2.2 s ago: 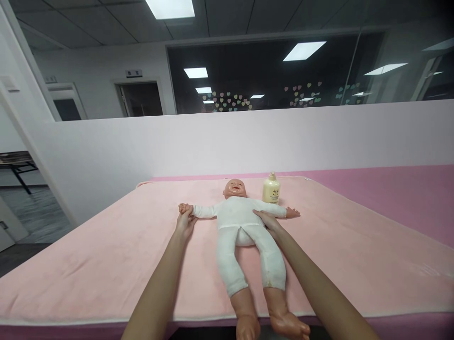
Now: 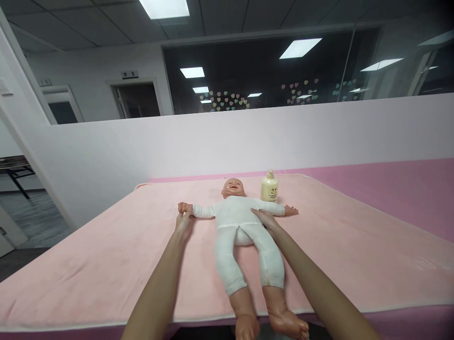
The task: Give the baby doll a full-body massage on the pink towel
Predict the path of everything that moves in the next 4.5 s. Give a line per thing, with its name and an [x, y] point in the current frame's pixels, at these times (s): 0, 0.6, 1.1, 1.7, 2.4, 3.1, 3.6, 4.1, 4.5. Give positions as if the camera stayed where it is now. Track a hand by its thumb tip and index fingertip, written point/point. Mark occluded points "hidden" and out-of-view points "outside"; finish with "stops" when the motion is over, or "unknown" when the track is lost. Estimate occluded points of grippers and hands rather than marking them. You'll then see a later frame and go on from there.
baby doll in white onesie: [238, 220] [237, 220] [237, 220] [237, 220] [237, 219] [237, 220] [237, 221] [237, 220] [241, 204]
left hand: [191, 207]/[188, 203] [191, 206]/[187, 203] [193, 205]/[189, 202] [194, 205]/[190, 201] [194, 206]/[189, 203] [193, 206]/[190, 202] [188, 209]/[179, 202] [188, 209]/[184, 204] [234, 187]/[237, 180]
right hand: [251, 210]/[252, 212] [250, 210]/[252, 211] [251, 210]/[253, 211] [250, 209]/[252, 212] [251, 209]/[252, 213] [250, 209]/[253, 212] [250, 207]/[253, 212] [256, 206]/[257, 215] [277, 154]/[271, 161]

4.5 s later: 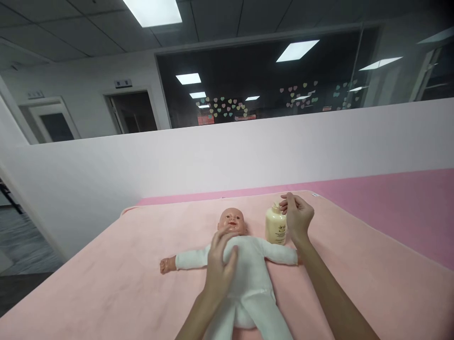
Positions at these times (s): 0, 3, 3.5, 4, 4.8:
left hand: [235, 247]/[238, 235] [213, 260]/[216, 248] [192, 249]/[174, 243] [189, 255]/[177, 245] [178, 258]/[172, 251]
right hand: [289, 194]/[281, 199] [259, 322]/[259, 329] unknown

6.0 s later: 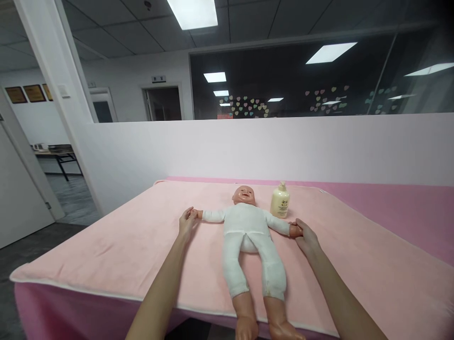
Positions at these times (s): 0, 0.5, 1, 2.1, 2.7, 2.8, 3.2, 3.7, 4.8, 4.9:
left hand: [197, 211]/[194, 208] [199, 213]/[196, 209] [197, 212]/[198, 211] [197, 215]/[199, 214] [199, 217]/[199, 213] [197, 216]/[197, 212] [198, 215]/[193, 210] [190, 217]/[185, 212] [199, 216]/[193, 209] [199, 216]/[194, 209]
right hand: [295, 220]/[296, 224] [297, 220]/[299, 223] [298, 220]/[302, 225] [298, 221]/[298, 221] [298, 220]/[300, 219] [298, 220]/[300, 221] [299, 224]/[301, 222] [299, 224]/[301, 223] [300, 226]/[299, 219] [301, 228]/[299, 219]

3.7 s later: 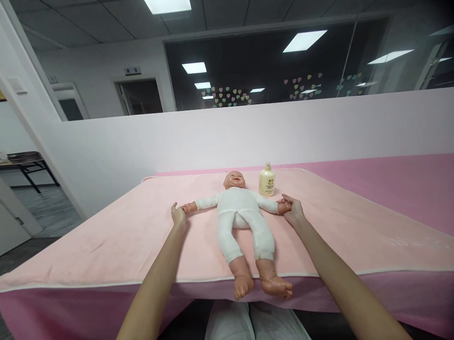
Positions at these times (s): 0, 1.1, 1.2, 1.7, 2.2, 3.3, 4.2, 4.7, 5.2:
left hand: [182, 207]/[177, 202] [190, 205]/[184, 199] [191, 204]/[185, 199] [189, 202]/[186, 199] [187, 203]/[187, 200] unknown

